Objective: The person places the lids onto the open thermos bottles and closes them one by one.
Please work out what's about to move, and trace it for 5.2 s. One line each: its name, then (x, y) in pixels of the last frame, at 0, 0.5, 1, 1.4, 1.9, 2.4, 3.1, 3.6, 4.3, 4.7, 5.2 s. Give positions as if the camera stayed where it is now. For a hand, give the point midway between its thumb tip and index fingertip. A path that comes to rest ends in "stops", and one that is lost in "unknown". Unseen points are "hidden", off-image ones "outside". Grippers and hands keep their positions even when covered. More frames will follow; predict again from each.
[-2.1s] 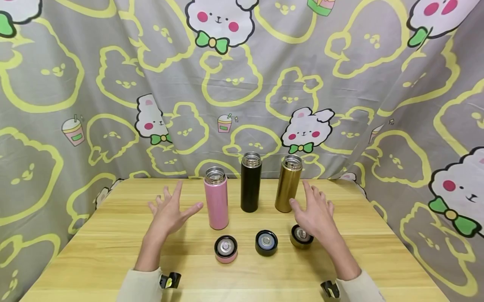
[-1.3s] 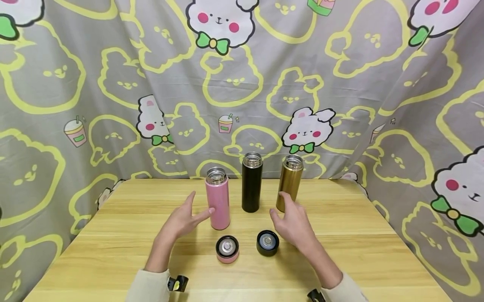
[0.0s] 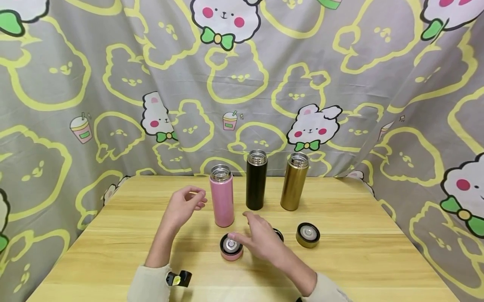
pink thermos lid: (231, 247) (231, 247) (231, 247) (225, 245) (225, 245) (229, 237) (250, 210) (256, 207) (262, 206) (262, 208) (264, 210)
left hand: (204, 194) (202, 191) (205, 193) (208, 199) (216, 207) (215, 209) (212, 203) (213, 202) (213, 194) (217, 192) (225, 193)
right hand: (237, 225) (224, 238) (221, 248) (222, 250) (223, 250) (226, 242) (248, 214) (257, 210) (263, 207) (263, 208) (263, 212)

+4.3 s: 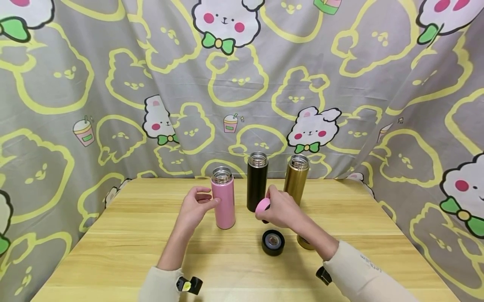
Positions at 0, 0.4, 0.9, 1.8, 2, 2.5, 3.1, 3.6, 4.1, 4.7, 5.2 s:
pink thermos bottle: (224, 200) (224, 200) (223, 200) (224, 201) (223, 201) (229, 209) (238, 218) stops
pink thermos lid: (263, 207) (263, 209) (265, 212) (264, 210) (264, 209) (265, 207) (268, 206) (268, 199) (265, 183) (256, 168) (243, 175)
left hand: (214, 196) (218, 194) (226, 195) (226, 197) (226, 198) (232, 208) (242, 216) stops
right hand: (264, 209) (264, 210) (264, 213) (264, 213) (264, 212) (266, 209) (267, 208) (267, 202) (264, 184) (253, 169) (239, 181)

